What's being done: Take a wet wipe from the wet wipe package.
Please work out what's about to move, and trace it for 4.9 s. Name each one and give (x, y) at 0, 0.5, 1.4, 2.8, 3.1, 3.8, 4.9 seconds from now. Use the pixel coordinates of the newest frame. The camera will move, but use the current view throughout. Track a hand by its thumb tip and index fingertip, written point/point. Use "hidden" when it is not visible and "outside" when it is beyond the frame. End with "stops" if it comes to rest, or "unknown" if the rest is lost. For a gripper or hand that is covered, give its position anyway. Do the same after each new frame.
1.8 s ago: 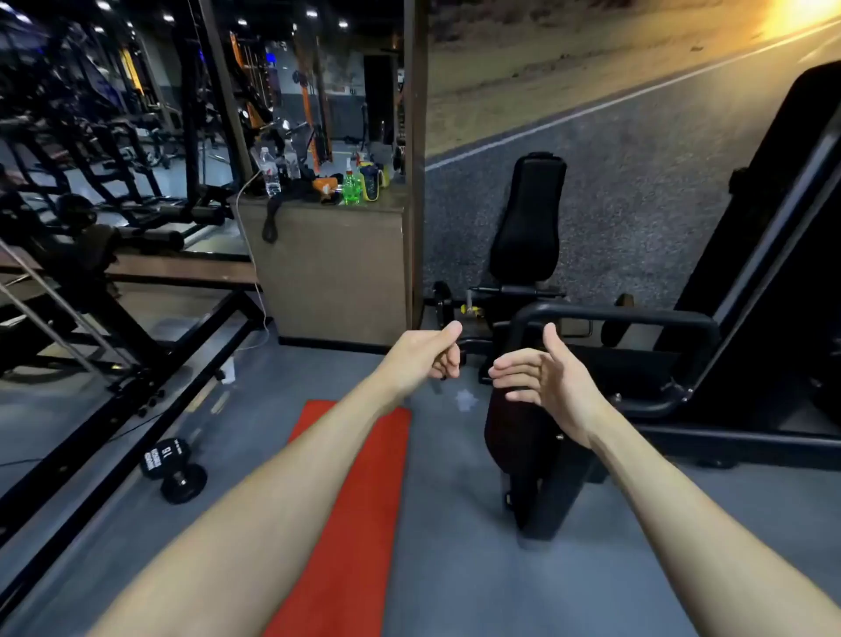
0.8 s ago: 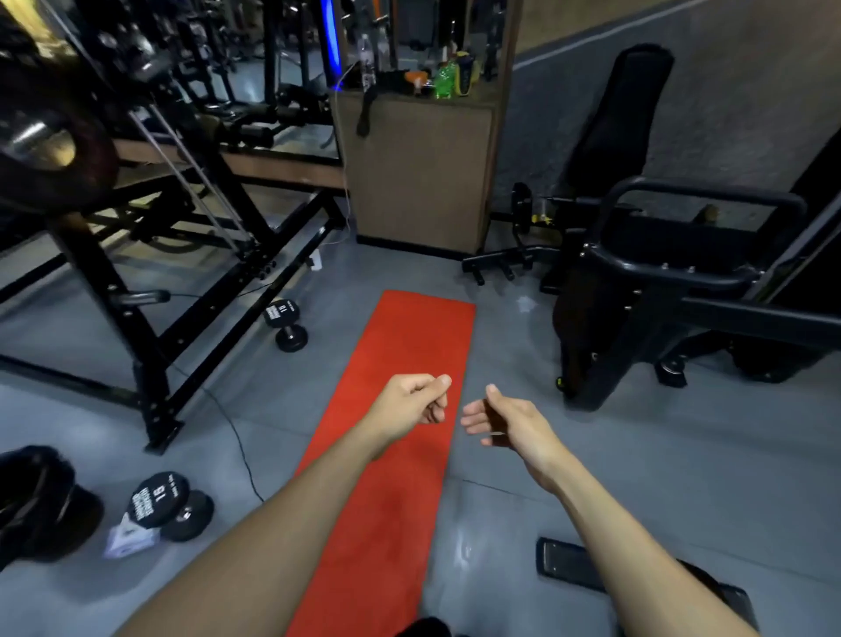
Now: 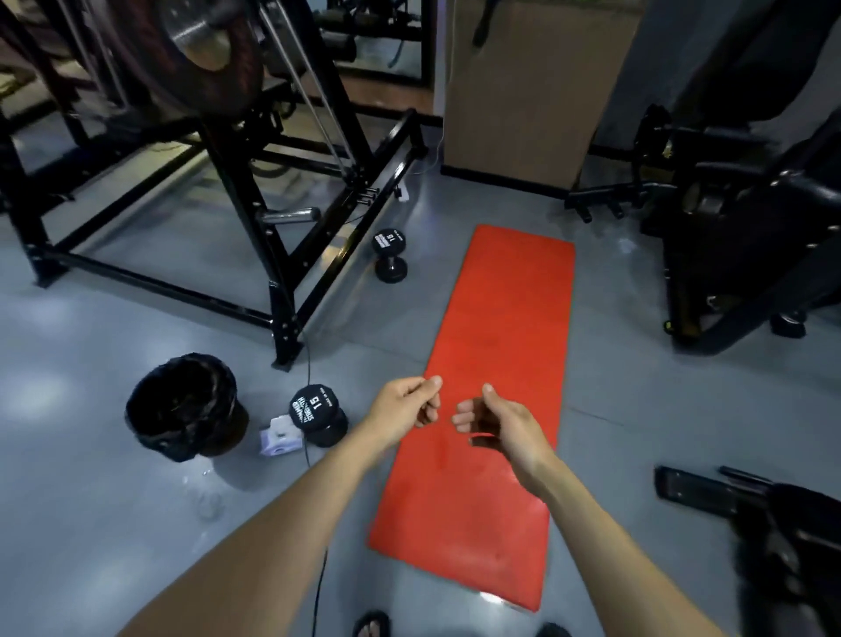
left hand: (438, 380)/(436, 406) (321, 406)/(317, 428) (212, 349)/(204, 357) (279, 433)/(281, 433) (281, 440)/(280, 436) (285, 445)/(280, 434) (277, 432)/(273, 433)
right hand: (484, 385)/(458, 410) (382, 394)/(359, 417) (256, 323)/(242, 340) (272, 424)/(274, 430) (275, 424)/(271, 435) (280, 425)/(275, 439) (287, 427)/(279, 441)

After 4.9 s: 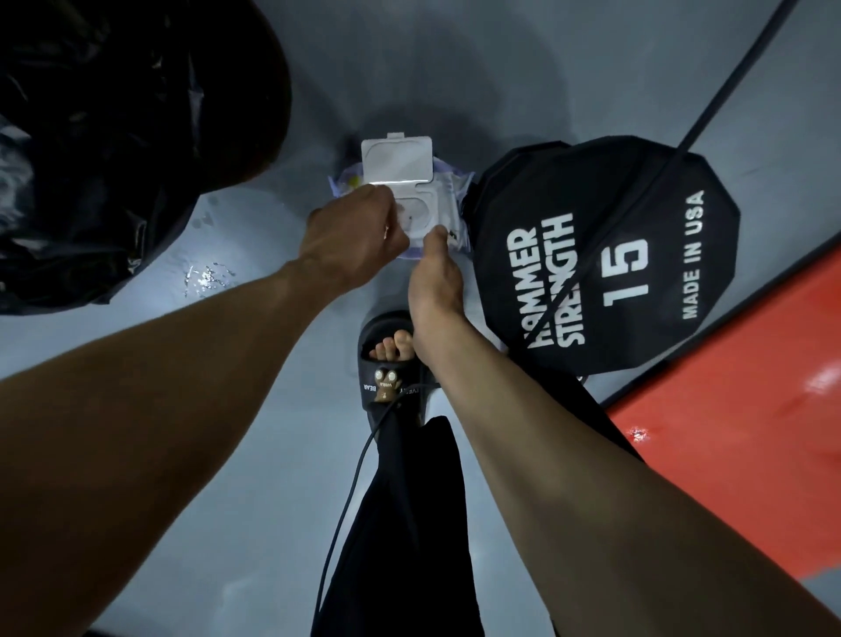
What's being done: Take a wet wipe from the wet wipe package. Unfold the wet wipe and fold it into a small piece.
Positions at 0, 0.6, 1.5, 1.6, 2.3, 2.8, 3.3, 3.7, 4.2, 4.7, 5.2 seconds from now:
white wet wipe: hidden (387, 308) hidden hidden hidden hidden hidden outside outside outside outside
left hand: (396, 223)/(382, 222) (383, 285)/(368, 270) unknown
right hand: (434, 228)/(399, 252) (424, 264)/(383, 280) unknown

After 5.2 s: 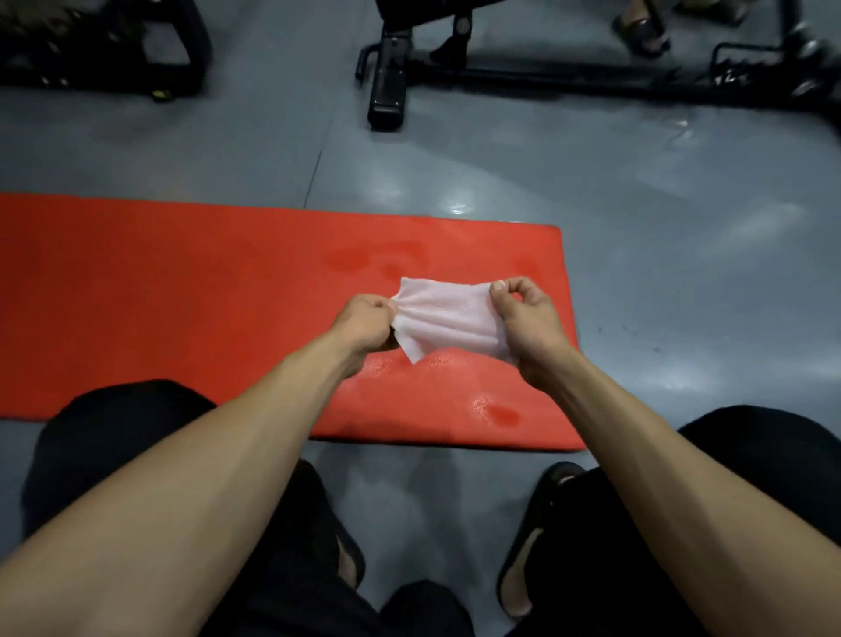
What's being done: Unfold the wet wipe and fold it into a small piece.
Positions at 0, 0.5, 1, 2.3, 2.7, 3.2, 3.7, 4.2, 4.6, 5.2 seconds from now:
white wet wipe: (448, 319) (434, 342) (408, 340) (403, 328) (416, 344) (408, 357) (396, 329) (416, 307) (450, 309) (520, 279)
left hand: (391, 315)/(401, 320) (383, 326)/(385, 342) (340, 302)/(352, 317) (336, 293)/(343, 315) (355, 294)/(359, 316) (399, 311)/(410, 315) (391, 291)/(402, 301) (405, 271)/(416, 279) (447, 344)/(448, 311) (525, 257)/(541, 272)
right hand: (492, 284)/(494, 292) (464, 303)/(459, 310) (461, 308)/(462, 316) (462, 305)/(469, 319) (470, 300)/(476, 313) (405, 310)/(412, 305) (408, 313)/(398, 285) (424, 298)/(412, 296) (461, 266)/(485, 301) (548, 178)/(549, 242)

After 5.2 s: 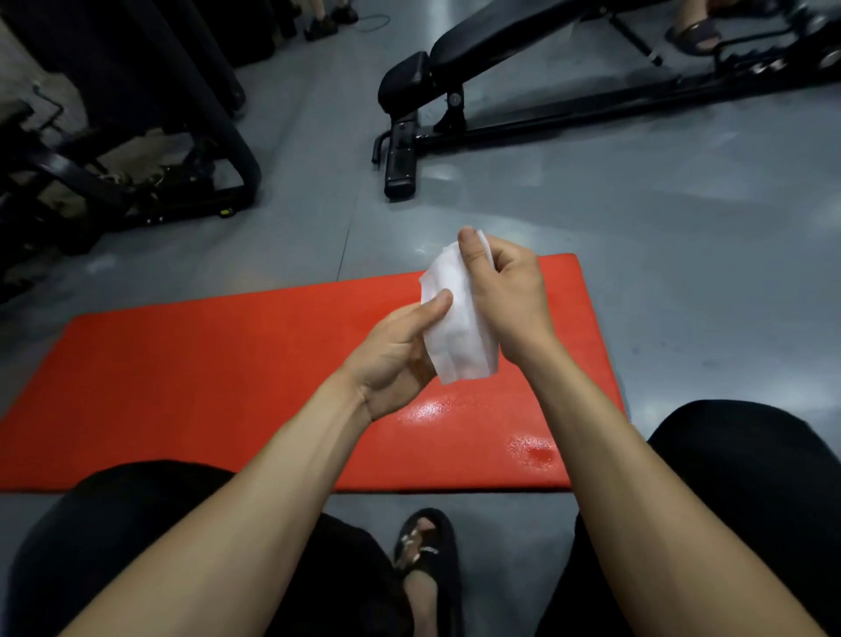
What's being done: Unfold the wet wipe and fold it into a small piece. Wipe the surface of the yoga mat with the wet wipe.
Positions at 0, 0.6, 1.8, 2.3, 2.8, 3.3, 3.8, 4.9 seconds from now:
white wet wipe: (459, 319) (437, 270) (491, 298) (508, 288) (543, 297) (584, 308) (622, 324) (481, 248)
left hand: (452, 300)/(480, 310) (428, 257)/(435, 260) (459, 271)/(465, 286) (488, 299)/(498, 282) (537, 318)/(543, 315) (561, 367)/(564, 365) (506, 345)/(509, 346) (490, 306)/(478, 286)
right hand: (463, 231)/(482, 283) (457, 253)/(445, 248) (521, 282)/(516, 285) (534, 267)/(517, 270) (552, 292)/(560, 287) (585, 306)/(593, 298) (628, 328)/(622, 322) (480, 248)/(479, 249)

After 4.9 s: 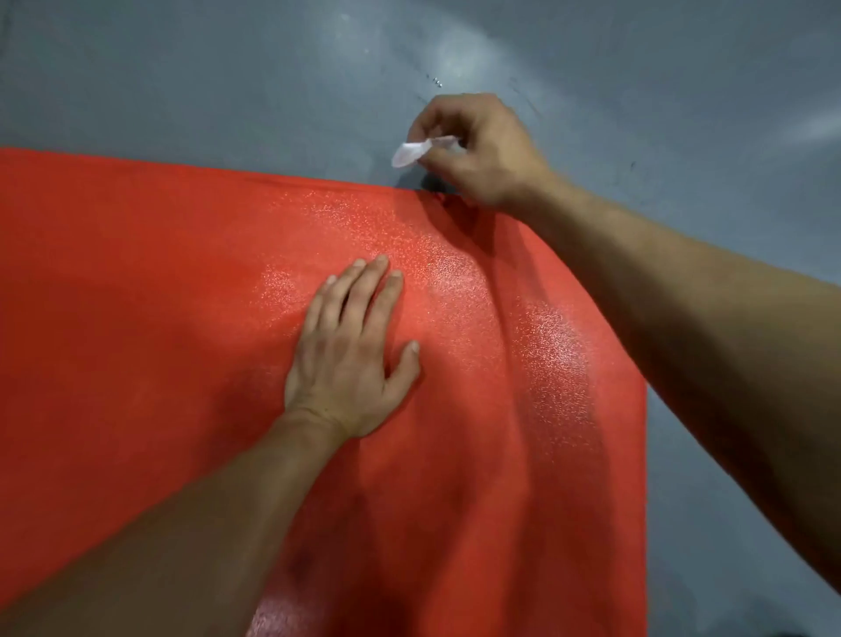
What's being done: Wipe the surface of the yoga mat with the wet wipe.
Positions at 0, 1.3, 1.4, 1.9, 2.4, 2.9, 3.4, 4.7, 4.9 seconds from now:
white wet wipe: (418, 151) (486, 168) (420, 194) (632, 165) (652, 265) (631, 318) (628, 290) (621, 193) (638, 237)
right hand: (414, 153)/(413, 150) (497, 173)/(488, 173) (427, 196)/(421, 199) (629, 169)/(626, 168) (670, 269)/(649, 262) (620, 319)/(626, 321) (620, 293)/(625, 294) (610, 190)/(622, 198) (620, 235)/(630, 240)

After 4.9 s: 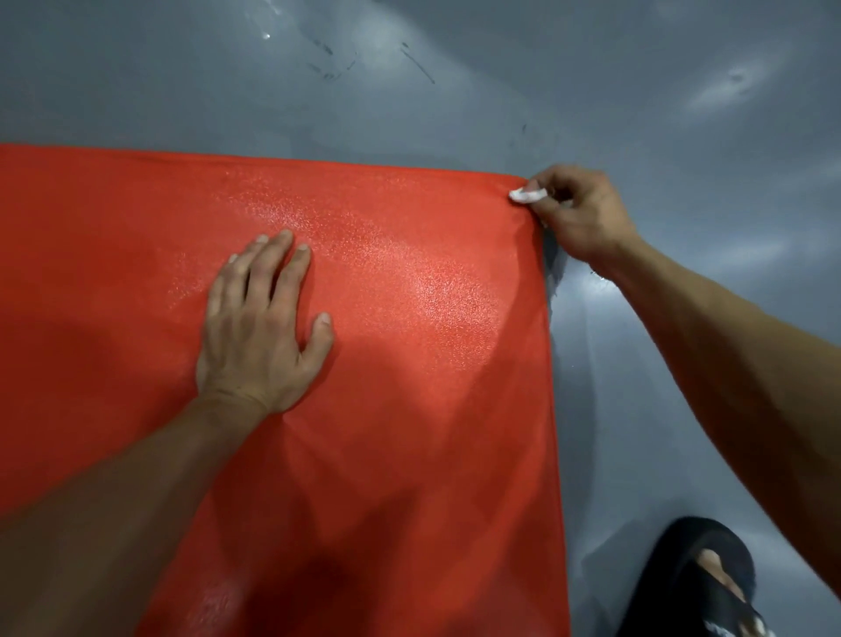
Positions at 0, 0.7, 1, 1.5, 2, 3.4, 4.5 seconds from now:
white wet wipe: (528, 196) (529, 220) (531, 327) (536, 330) (537, 324) (559, 335) (580, 420)
left hand: (321, 310)/(294, 244) (322, 311)/(294, 245) (321, 311)/(293, 245) (323, 311)/(295, 246) (323, 312)/(296, 247) (324, 312)/(294, 249) (381, 435)/(356, 367)
right hand: (513, 194)/(523, 199) (513, 216)/(524, 220) (519, 328)/(525, 326) (532, 334)/(530, 335) (530, 325)/(528, 328) (552, 332)/(552, 336) (575, 420)/(579, 413)

